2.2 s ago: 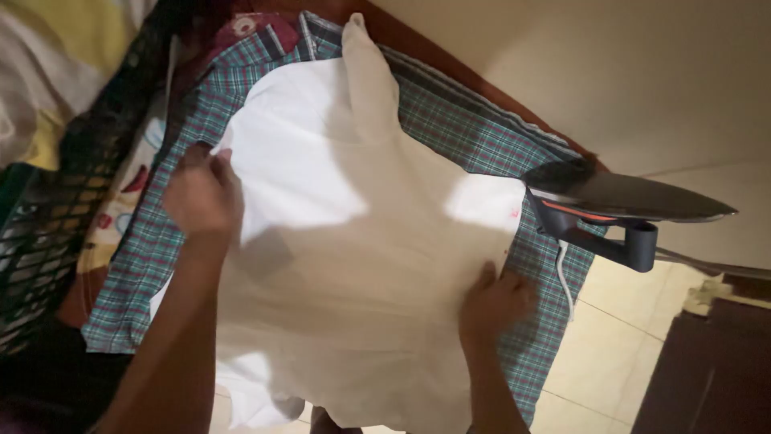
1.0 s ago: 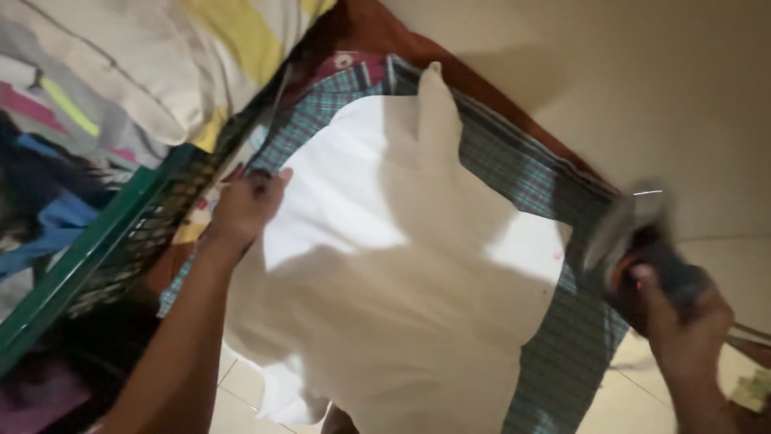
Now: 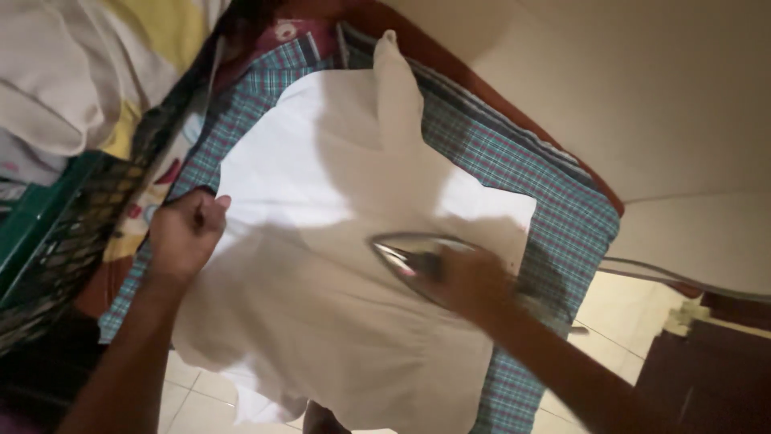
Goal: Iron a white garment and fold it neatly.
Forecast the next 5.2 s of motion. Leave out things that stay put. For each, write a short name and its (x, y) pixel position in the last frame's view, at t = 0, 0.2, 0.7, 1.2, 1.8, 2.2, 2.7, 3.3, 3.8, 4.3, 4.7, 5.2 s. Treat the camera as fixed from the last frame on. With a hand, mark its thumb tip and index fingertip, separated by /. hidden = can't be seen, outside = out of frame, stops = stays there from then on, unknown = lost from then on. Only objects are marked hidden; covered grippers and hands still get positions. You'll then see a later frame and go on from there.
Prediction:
white shirt: (352, 253) (352, 255) (341, 241) (347, 248) (339, 256) (332, 258) (336, 259) (343, 272) (339, 263) (353, 262) (351, 255) (353, 262)
electric clothes iron: (440, 268) (522, 289) (494, 245) (479, 249) (468, 245) (374, 205) (491, 282) (370, 254) (477, 282) (438, 333) (336, 305) (500, 335)
left hand: (223, 198)/(210, 215) (241, 190)/(221, 213) (241, 182)/(223, 194) (243, 173)/(217, 192) (241, 174)/(219, 190) (235, 176)/(213, 193) (226, 219)/(212, 232) (218, 219)/(199, 238) (217, 225)/(190, 247) (212, 282)/(209, 280) (219, 281)/(217, 274) (310, 334)/(280, 340)
right hand: (410, 273)/(443, 265) (509, 286)/(527, 291) (481, 241)/(512, 240) (463, 251)/(489, 240) (442, 253)/(466, 239) (345, 208)/(375, 193) (483, 288)/(509, 264) (345, 263)/(374, 246) (464, 286)/(486, 275) (418, 341)/(443, 327) (300, 320)/(336, 302) (493, 338)/(512, 337)

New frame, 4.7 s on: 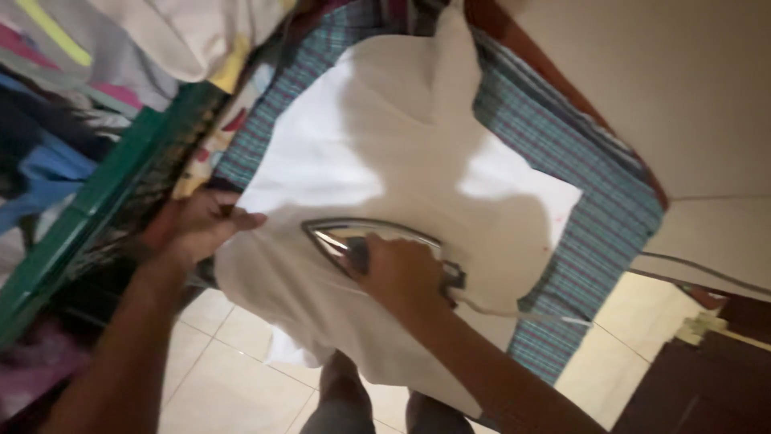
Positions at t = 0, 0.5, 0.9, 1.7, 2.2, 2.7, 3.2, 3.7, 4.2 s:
white shirt: (392, 211) (394, 216) (382, 211) (389, 206) (401, 215) (411, 227) (402, 217) (391, 206) (398, 229)
electric clothes iron: (376, 253) (539, 309) (591, 287) (652, 298) (607, 283) (518, 316) (468, 313) (386, 255) (490, 330)
left hand: (264, 220)/(262, 215) (347, 280)/(318, 283) (493, 370)/(491, 369) (503, 294)/(496, 275) (503, 352)/(488, 327) (266, 247)/(218, 239) (258, 197)/(249, 203) (254, 202)/(237, 202) (244, 242)/(238, 257)
right hand: (341, 262)/(375, 252) (528, 309)/(548, 310) (577, 267)/(588, 264) (629, 275)/(642, 270) (584, 278)/(605, 267) (500, 319)/(523, 302) (450, 315)/(481, 295) (363, 254)/(388, 245) (479, 330)/(503, 325)

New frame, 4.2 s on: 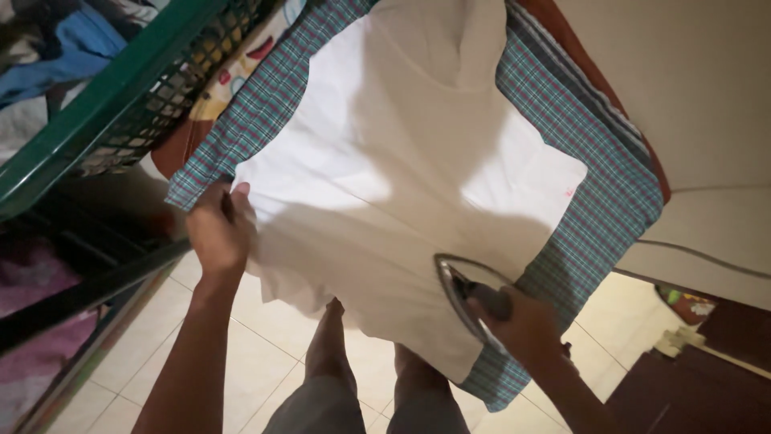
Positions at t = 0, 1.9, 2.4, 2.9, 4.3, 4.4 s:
white shirt: (404, 193) (441, 177) (441, 177) (408, 196) (413, 179) (425, 166)
electric clothes iron: (484, 301) (630, 221) (740, 233) (696, 235) stops
right hand: (471, 304)/(494, 302) (576, 198)/(594, 217) (725, 266)/(707, 249) (566, 270)/(566, 267) (558, 289)/(532, 294) (549, 292)/(526, 302)

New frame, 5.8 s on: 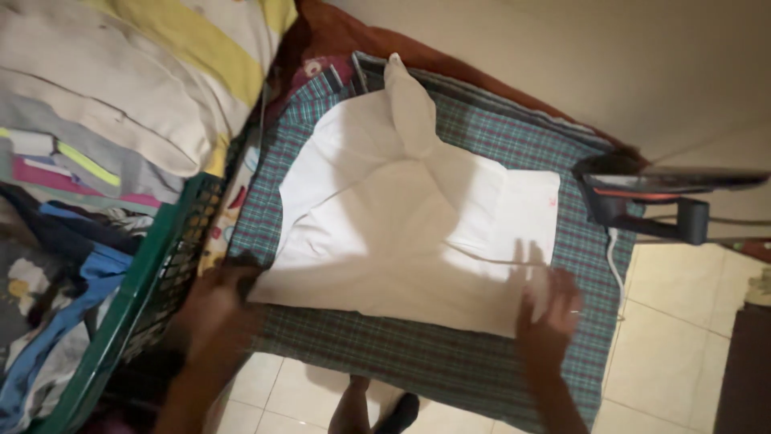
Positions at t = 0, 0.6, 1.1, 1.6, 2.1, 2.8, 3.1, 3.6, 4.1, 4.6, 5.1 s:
white shirt: (404, 223) (401, 209) (412, 218) (428, 215) (429, 216) (427, 206) (433, 203) (434, 204) (416, 202) (415, 203) (406, 195)
electric clothes iron: (651, 199) (651, 199) (651, 199) (651, 199) (651, 199) (651, 199) (651, 199) (651, 199) (651, 199) (661, 166) (534, 292)
left hand: (263, 305)/(255, 279) (361, 271)/(327, 234) (368, 270)/(331, 229) (354, 265)/(320, 244) (323, 270)/(301, 249) (375, 275)/(341, 255) (383, 265)/(339, 249) (303, 253)/(291, 260) (315, 257)/(292, 264) (337, 277)/(325, 284) (461, 277)/(448, 246)
right hand: (527, 288)/(543, 276) (418, 164)/(426, 161) (419, 160)/(439, 152) (457, 208)/(460, 193) (491, 264)/(473, 259) (442, 216)/(454, 211) (447, 194)/(462, 198) (450, 214)/(461, 211) (532, 246)/(543, 247) (652, 195)/(665, 192) (527, 286)/(540, 280)

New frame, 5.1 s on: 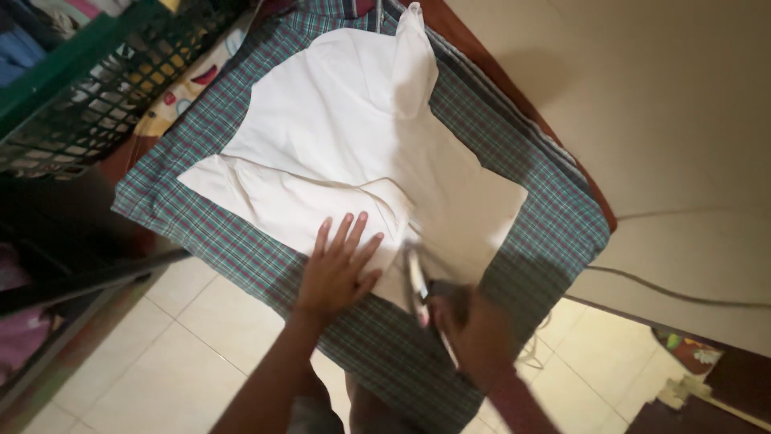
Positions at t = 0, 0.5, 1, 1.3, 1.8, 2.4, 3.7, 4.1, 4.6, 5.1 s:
white shirt: (361, 169) (363, 168) (364, 169) (365, 157) (351, 142) (358, 148) (356, 176) (358, 178) (373, 178) (372, 174)
electric clothes iron: (436, 304) (441, 287) (255, 217) (117, 138) (84, 113) (2, 51) (510, 135) (598, 105) stops
left hand: (381, 269)/(380, 233) (380, 270)/(375, 228) (214, 193)/(206, 154) (191, 165)/(191, 149) (174, 152)/(172, 152) (181, 167)/(178, 156) (165, 152)/(160, 140) (409, 60)/(387, 77) (407, 74)/(395, 91) (403, 76)/(391, 94)
right hand: (440, 301)/(456, 301) (430, 286)/(456, 288) (350, 245)/(386, 231) (269, 209)/(306, 201) (273, 206)/(311, 199) (218, 196)/(256, 183) (453, 172)/(478, 167) (454, 130)/(463, 135) (414, 100)/(419, 98) (485, 91)/(484, 97)

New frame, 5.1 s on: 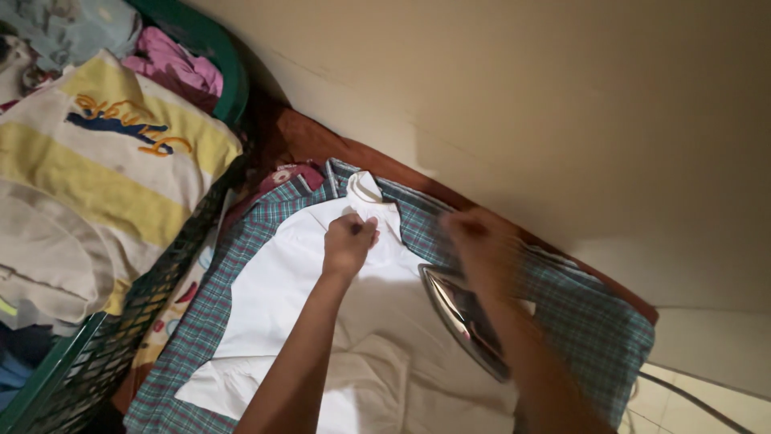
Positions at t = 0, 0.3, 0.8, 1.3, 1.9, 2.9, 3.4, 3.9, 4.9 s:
white shirt: (367, 325) (350, 322) (357, 325) (349, 321) (361, 330) (372, 345) (341, 368) (359, 363) (359, 380)
electric clothes iron: (470, 319) (456, 314) (380, 313) (258, 268) (425, 300) (599, 347) stops
left hand: (375, 219)/(370, 237) (321, 215)/(312, 216) (259, 259)/(252, 262) (261, 250)/(258, 263) (260, 259)/(259, 262) (339, 209)/(335, 200) (226, 349)/(228, 338) (253, 259)/(239, 283) (259, 272)/(248, 274)
right hand: (443, 221)/(446, 223) (463, 311)/(487, 290) (395, 319)/(423, 302) (290, 270)/(324, 252) (422, 306)/(453, 277) (484, 314)/(487, 284) unknown

